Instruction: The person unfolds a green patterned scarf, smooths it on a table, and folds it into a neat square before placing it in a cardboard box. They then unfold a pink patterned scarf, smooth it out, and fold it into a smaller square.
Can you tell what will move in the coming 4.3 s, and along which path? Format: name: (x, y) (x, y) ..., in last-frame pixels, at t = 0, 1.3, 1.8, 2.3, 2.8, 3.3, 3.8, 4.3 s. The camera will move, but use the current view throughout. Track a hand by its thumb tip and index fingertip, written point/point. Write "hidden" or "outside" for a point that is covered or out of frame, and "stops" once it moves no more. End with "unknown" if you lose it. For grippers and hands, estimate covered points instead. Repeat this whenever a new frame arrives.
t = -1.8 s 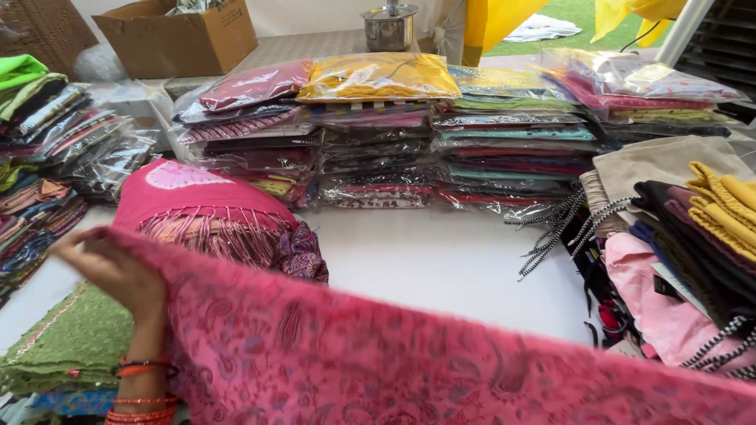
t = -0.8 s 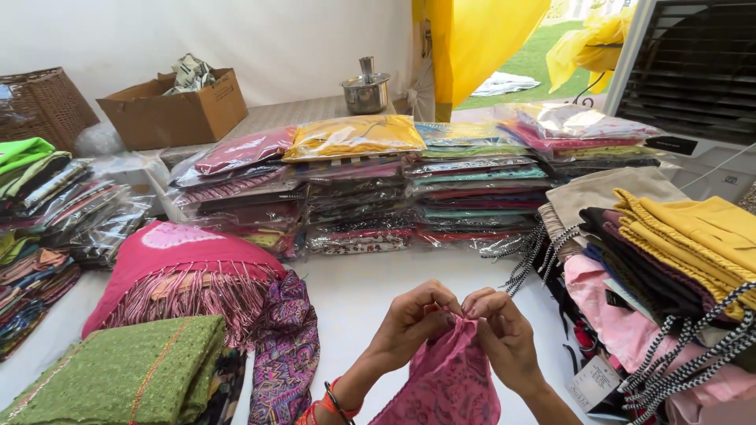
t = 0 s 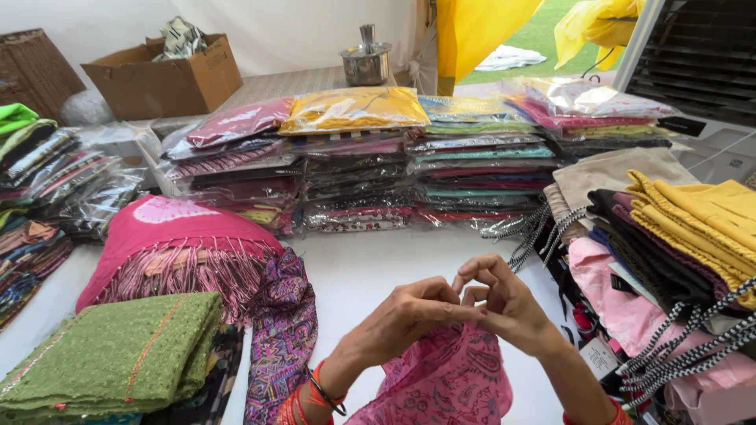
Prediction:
pink paisley scarf: (446, 380) (316, 222) (341, 244) (378, 278) (334, 303) (378, 367) (381, 360) (371, 348)
left hand: (449, 319)/(474, 310) (442, 88)/(436, 93) (465, 113)/(461, 119) (471, 126)/(469, 139) (458, 203)/(459, 212) (451, 259)/(450, 263) (416, 253)/(418, 254) (369, 255)/(369, 252)
right hand: (467, 308)/(466, 274) (419, 366)/(443, 310) (395, 400)/(415, 330) (474, 398)/(465, 325) (434, 392)/(436, 352) (450, 418)/(443, 401) outside outside

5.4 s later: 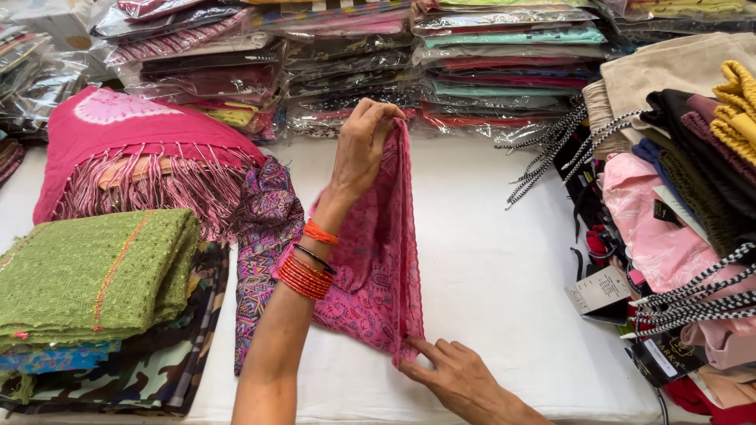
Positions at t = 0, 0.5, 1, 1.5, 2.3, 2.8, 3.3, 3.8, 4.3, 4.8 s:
pink paisley scarf: (369, 262) (373, 258) (369, 259) (376, 258) (367, 269) (384, 239) (411, 226) (516, 252) (443, 290) (422, 269)
left hand: (392, 119)/(402, 114) (391, 125)/(401, 119) (387, 128)/(395, 121) (380, 119)/(385, 112) (312, 101)/(316, 96) (274, 101)/(273, 96) (285, 101)/(284, 96) (303, 200)/(312, 194) (309, 213)/(313, 209) (324, 205)/(324, 202)
right hand: (432, 374)/(402, 361) (423, 344)/(416, 339) (405, 331)/(409, 303) (437, 342)/(429, 331) (494, 313)/(485, 296) (522, 263)/(512, 239) (569, 231)/(583, 213) (733, 202)/(752, 204) (558, 191)/(561, 169) (508, 196)/(500, 177)

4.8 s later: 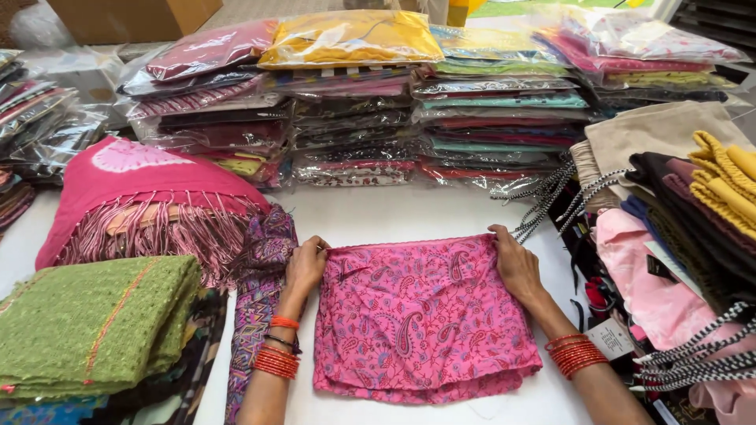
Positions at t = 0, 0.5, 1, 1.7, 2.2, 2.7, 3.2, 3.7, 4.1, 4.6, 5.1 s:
left hand: (323, 250)/(324, 246) (425, 258)/(401, 237) (354, 266)/(340, 241) (426, 283)/(405, 254) (379, 325)/(356, 287) (379, 287)/(359, 277) (375, 269)/(353, 243) (326, 269)/(332, 242) (341, 260)/(345, 235) (410, 260)/(389, 238) (359, 276)/(344, 248)
right hand: (503, 244)/(494, 226) (413, 280)/(405, 269) (478, 259)/(493, 232) (412, 301)/(421, 268) (491, 321)/(503, 284) (472, 311)/(483, 267) (473, 282)/(484, 250) (481, 283)/(492, 251) (482, 279)/(494, 248) (406, 284)/(407, 253) (479, 265)/(494, 236)

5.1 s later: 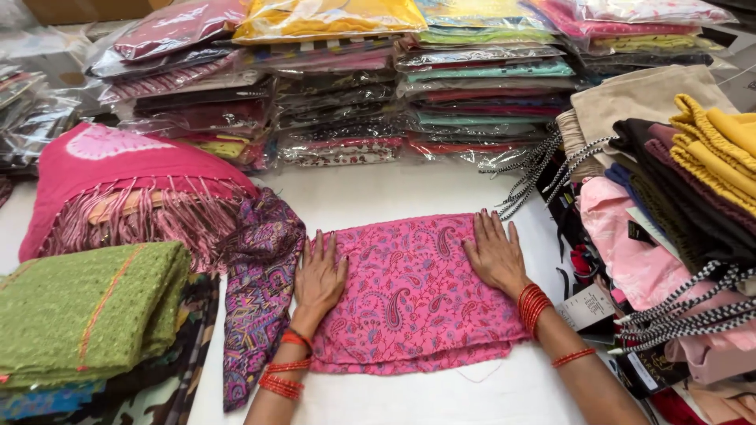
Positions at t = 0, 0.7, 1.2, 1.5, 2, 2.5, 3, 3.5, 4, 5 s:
pink paisley scarf: (408, 293) (408, 293) (408, 293) (408, 293) (406, 296) (441, 299) (405, 304) (393, 301) stops
left hand: (345, 258)/(329, 231) (381, 335)/(357, 283) (413, 333)/(383, 284) (535, 377)/(507, 319) (511, 327)/(506, 321) (550, 312)/(541, 317) (406, 326)/(410, 317) (346, 358)/(311, 336) (383, 271)/(393, 249) (429, 354)/(437, 327)
right hand: (466, 241)/(480, 211) (455, 310)/(464, 270) (514, 300)/(541, 272) (500, 260)/(518, 261) (470, 232)/(494, 232) (508, 211)/(503, 209) (376, 220)/(381, 219) (358, 229)/(366, 230) (389, 329)/(390, 282) (380, 297)/(355, 280)

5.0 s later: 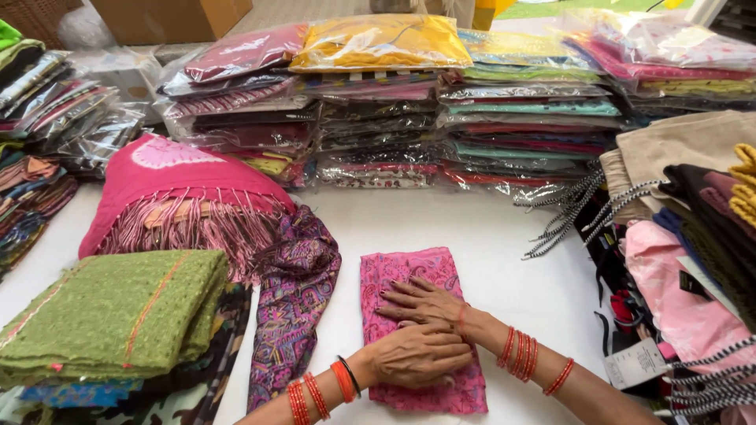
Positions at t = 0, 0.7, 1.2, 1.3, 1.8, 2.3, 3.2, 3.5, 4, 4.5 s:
left hand: (450, 391)/(460, 364) (438, 396)/(467, 377) (384, 261)/(373, 243) (397, 272)/(372, 249) (370, 290)/(364, 261) (382, 296)/(374, 263) (397, 359)/(373, 310) (375, 322)/(344, 302) (387, 324)/(370, 301) (384, 323)/(357, 275)
right hand: (402, 326)/(379, 306) (390, 265)/(387, 234) (397, 294)/(402, 261) (402, 295)/(407, 263) (429, 288)/(437, 256) (426, 297)/(438, 262) (453, 348)/(471, 297) (456, 327)/(473, 305) (451, 313)/(462, 310) (455, 308)/(462, 286)

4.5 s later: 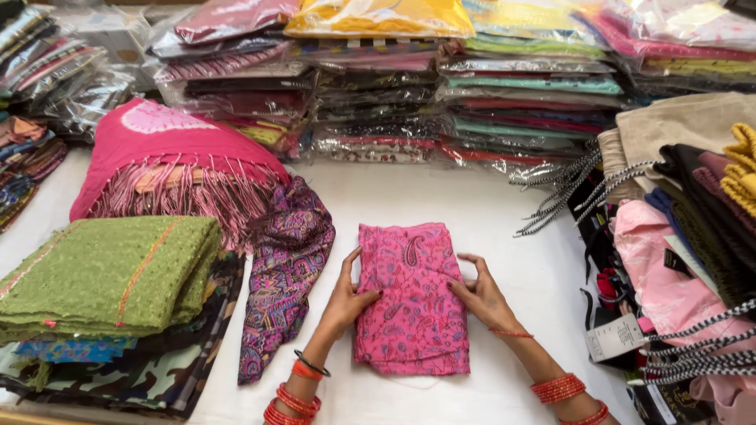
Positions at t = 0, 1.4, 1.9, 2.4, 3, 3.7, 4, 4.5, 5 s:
pink paisley scarf: (410, 300) (438, 289) (436, 287) (437, 289) (434, 283) stops
left hand: (379, 293)/(355, 246) (394, 269)/(390, 255) (392, 268)/(386, 250) (392, 267)/(386, 253) (393, 256)/(380, 234) (435, 285)/(417, 250) (418, 297)/(399, 255) (449, 290)/(422, 247) (490, 316)/(455, 264)
right hand: (450, 281)/(457, 260) (480, 264)/(484, 251) (437, 398)/(408, 384) (448, 413)/(417, 410) (446, 362)/(436, 348) (426, 287)/(426, 252) (444, 280)/(452, 243) (485, 254)/(484, 252) (475, 274)/(485, 279)

